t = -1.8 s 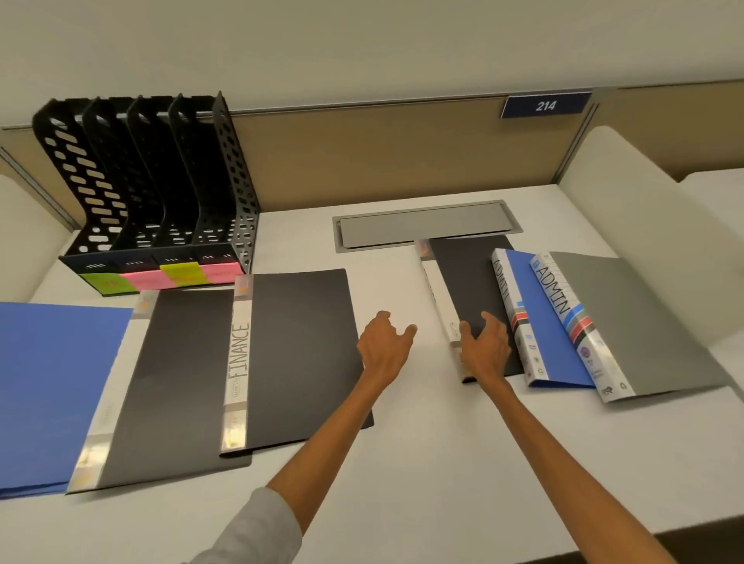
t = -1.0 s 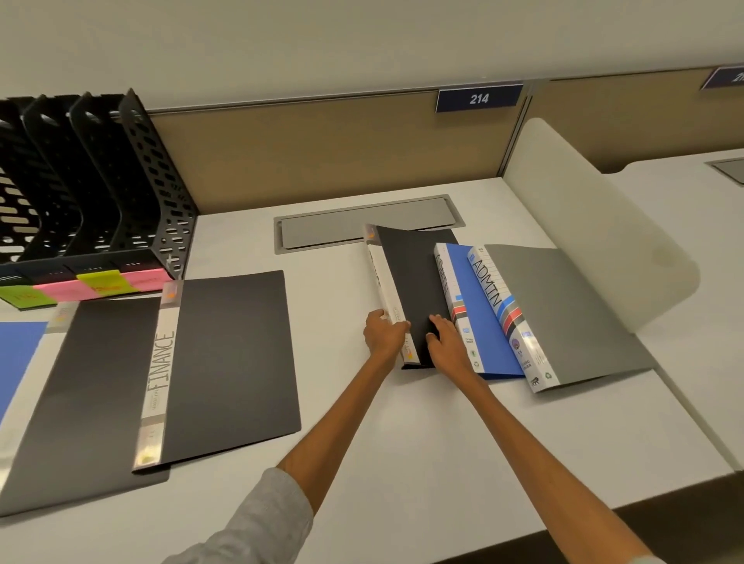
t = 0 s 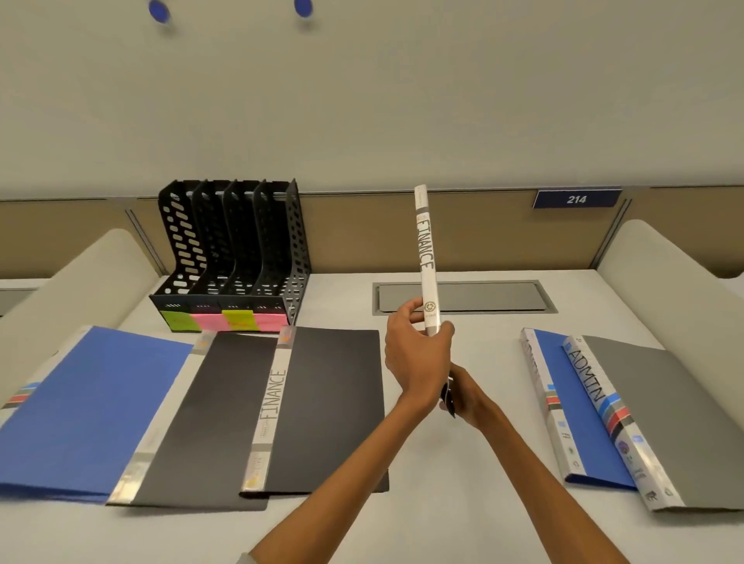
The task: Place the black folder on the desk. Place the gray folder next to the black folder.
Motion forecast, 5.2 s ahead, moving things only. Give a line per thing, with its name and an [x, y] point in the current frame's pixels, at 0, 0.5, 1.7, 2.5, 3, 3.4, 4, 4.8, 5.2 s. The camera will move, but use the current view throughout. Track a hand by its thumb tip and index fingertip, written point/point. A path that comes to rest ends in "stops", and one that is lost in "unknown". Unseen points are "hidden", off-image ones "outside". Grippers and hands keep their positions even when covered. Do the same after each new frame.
black FINANCE folder: [432, 293] [369, 323] [327, 402] [326, 403] [325, 406] stops
gray ADMIN folder: [668, 419] [668, 419] [668, 419] [668, 419] [668, 419] [668, 419] [668, 419] [664, 412] [658, 406]
blue ADMIN folder: [575, 407] [575, 407] [575, 407] [575, 407] [575, 407] [575, 407] [575, 407] [572, 395] [571, 392]
left hand: [449, 320]/[423, 298] [343, 340]/[323, 321] [266, 434]/[263, 417] [262, 461]/[254, 437] [269, 456]/[256, 426] [318, 429]/[313, 403] [507, 433]/[489, 412] [603, 445]/[570, 430] [604, 435]/[571, 422]
right hand: [440, 360]/[431, 377] [393, 362]/[401, 373] [357, 432]/[391, 424] [345, 446]/[369, 420] [348, 445]/[370, 421] [390, 426]/[410, 407] [585, 423]/[605, 415] [626, 452]/[655, 437] [656, 436]/[693, 443]

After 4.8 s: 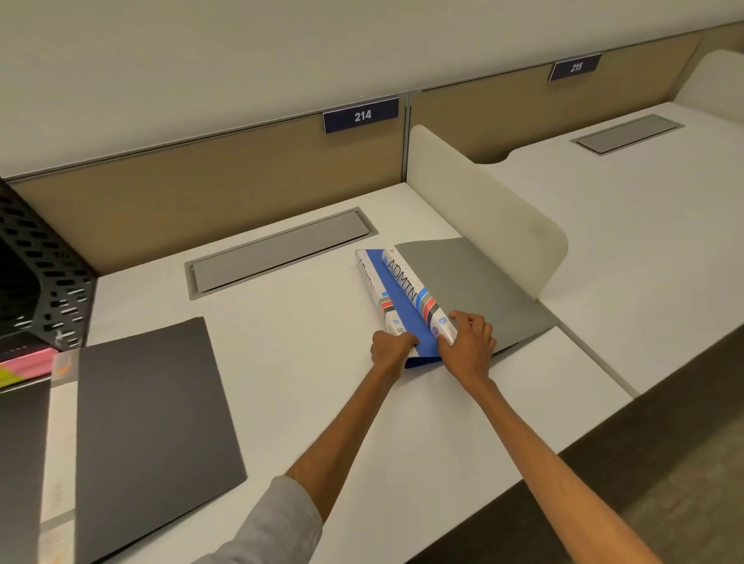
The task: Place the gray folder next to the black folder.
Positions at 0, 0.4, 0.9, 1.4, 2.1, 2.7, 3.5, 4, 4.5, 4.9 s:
gray ADMIN folder: [465, 291] [462, 286] [471, 291] [432, 263] [299, 207] [247, 222] [249, 321] [248, 362] [250, 361] [254, 366]
blue ADMIN folder: [398, 305] [398, 302] [396, 293] [446, 294] stops
left hand: [420, 340]/[397, 338] [418, 331]/[395, 331] [437, 329]/[412, 319] [443, 291]/[419, 286] [346, 277]/[316, 259] [286, 284]/[253, 262] [229, 380]/[210, 367] [217, 431]/[196, 419] [215, 436]/[185, 413] [249, 422]/[231, 378]
right hand: [438, 338]/[455, 315] [454, 315]/[480, 309] [488, 327]/[500, 331] [464, 306]/[466, 306] [362, 287]/[353, 287] [323, 294]/[321, 289] [308, 362]/[359, 347] [298, 392]/[345, 363] [292, 399]/[323, 368] [337, 377]/[352, 357]

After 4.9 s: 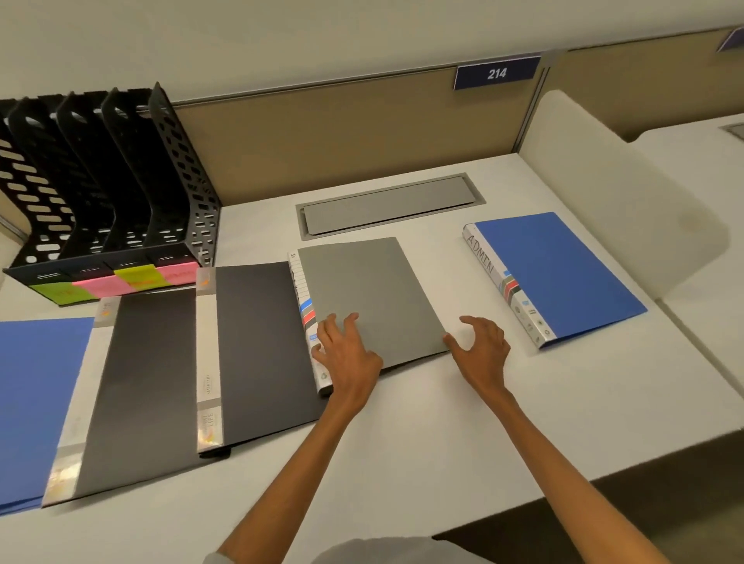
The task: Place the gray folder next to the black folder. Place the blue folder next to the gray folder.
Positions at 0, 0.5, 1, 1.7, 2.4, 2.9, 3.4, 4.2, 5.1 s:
blue ADMIN folder: [549, 274] [549, 274] [546, 274] [534, 280] [525, 232] [519, 191] [499, 185] [493, 181] [369, 298]
left hand: [367, 359]/[354, 316] [509, 348]/[472, 316] [552, 313]/[505, 311] [541, 326]/[505, 312] [553, 275]/[527, 260] [552, 248]/[522, 224] [554, 237]/[518, 225] [551, 239]/[512, 228] [338, 335]/[322, 347]
right hand: [447, 336]/[462, 320] [563, 309]/[580, 301] [598, 312]/[629, 303] [580, 314]/[624, 311] [571, 283]/[583, 288] [533, 262]/[541, 254] [509, 261]/[517, 258] [506, 260]/[509, 258] [416, 334]/[450, 331]

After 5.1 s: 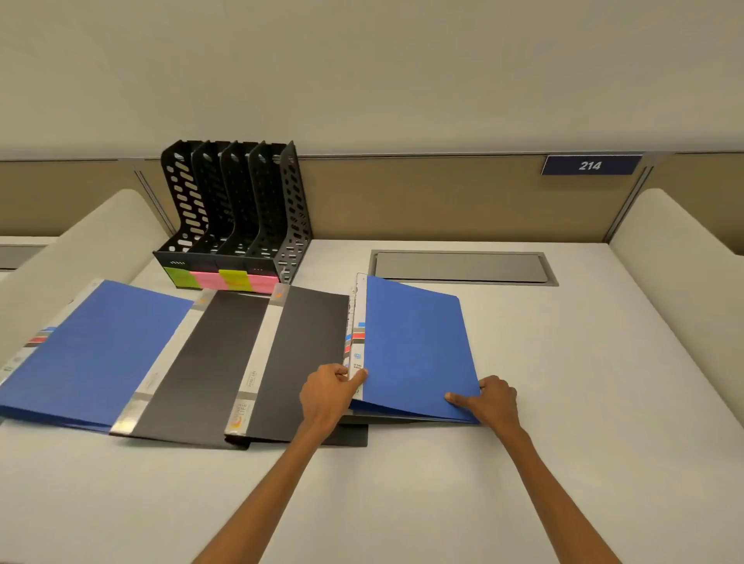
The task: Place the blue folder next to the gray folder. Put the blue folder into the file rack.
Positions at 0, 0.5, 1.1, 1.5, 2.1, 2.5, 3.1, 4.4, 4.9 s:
blue ADMIN folder: [413, 349] [410, 347] [333, 294] stops
blue HR folder: [93, 355] [93, 355] [93, 355] [93, 355] [93, 355] [93, 355] [91, 351] [83, 151] [144, 168]
left hand: [366, 369]/[350, 376] [359, 370]/[340, 365] [254, 364]/[250, 361] [144, 370]/[144, 368] [57, 386]/[30, 376] [14, 380]/outside [31, 373]/[20, 377] [61, 226]/[46, 205] [129, 225]/[127, 205]
right hand: [444, 394]/[481, 401] [433, 384]/[453, 369] [324, 346]/[329, 340] [204, 353]/[211, 347] [116, 362]/[132, 347] [97, 363]/[117, 346] [95, 350]/[118, 340] [8, 148]/[44, 98] [88, 168]/[113, 126]

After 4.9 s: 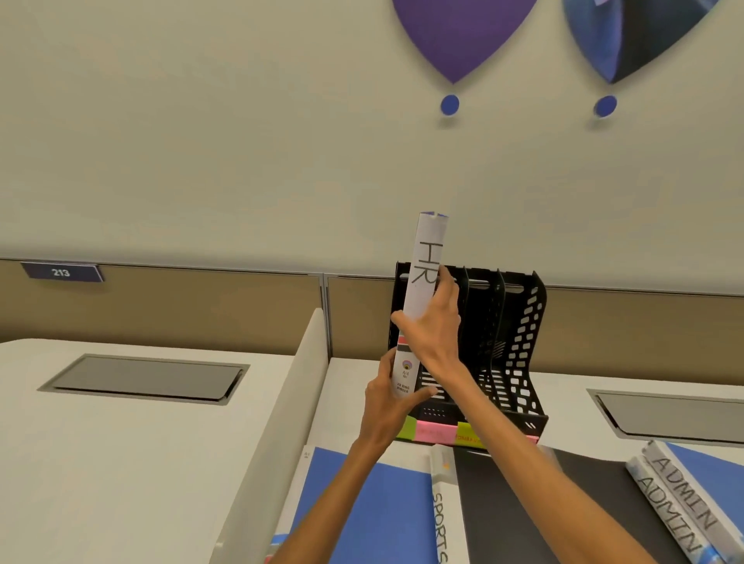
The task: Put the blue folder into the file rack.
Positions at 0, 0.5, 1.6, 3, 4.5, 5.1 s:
blue HR folder: [418, 305] [408, 318] [406, 324] [398, 309] [399, 319] [392, 333]
left hand: [436, 384]/[403, 350] [417, 403]/[396, 366] [410, 405]/[388, 368] [404, 389]/[382, 382] [414, 387]/[379, 371] [416, 394]/[387, 376]
right hand: [393, 311]/[437, 265] [389, 320]/[427, 266] [403, 274]/[413, 244] [396, 266]/[405, 248] [399, 275]/[397, 262] [384, 314]/[383, 316]

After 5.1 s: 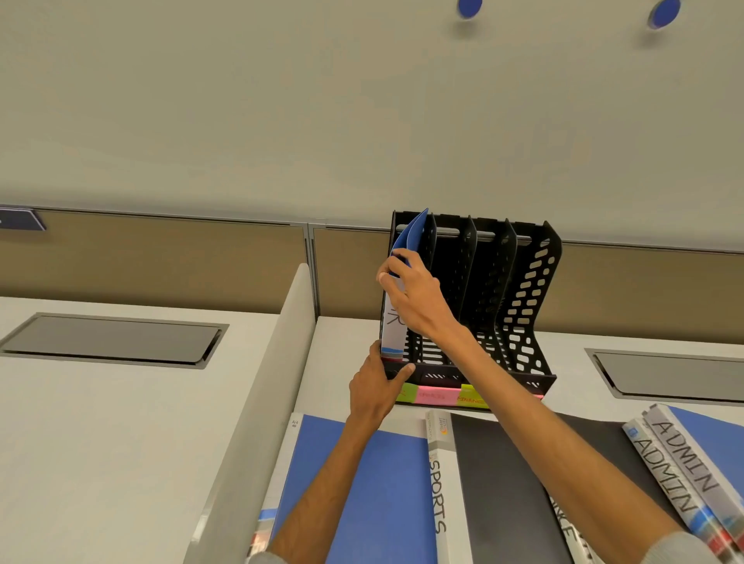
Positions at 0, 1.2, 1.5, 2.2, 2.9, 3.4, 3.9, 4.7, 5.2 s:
blue HR folder: [398, 302] [414, 370] stops
blue HR folder: [360, 491] [360, 491] [349, 494] [356, 481] [394, 393] [427, 378] [429, 355] [433, 296] [421, 299]
left hand: [414, 361]/[382, 341] [328, 483]/[304, 441] [331, 521]/[273, 485] [314, 515]/[280, 475] [442, 491]/[385, 412] [514, 530]/[449, 422] [493, 483]/[429, 400] [481, 383]/[434, 317] [424, 420]/[405, 376]
right hand: [382, 274]/[380, 277] [378, 470]/[390, 426] [370, 536]/[380, 481] [373, 528]/[380, 480] [445, 381]/[436, 352] [472, 315]/[462, 307] [475, 267]/[465, 279] [489, 152]/[483, 191] [456, 222]/[453, 231]

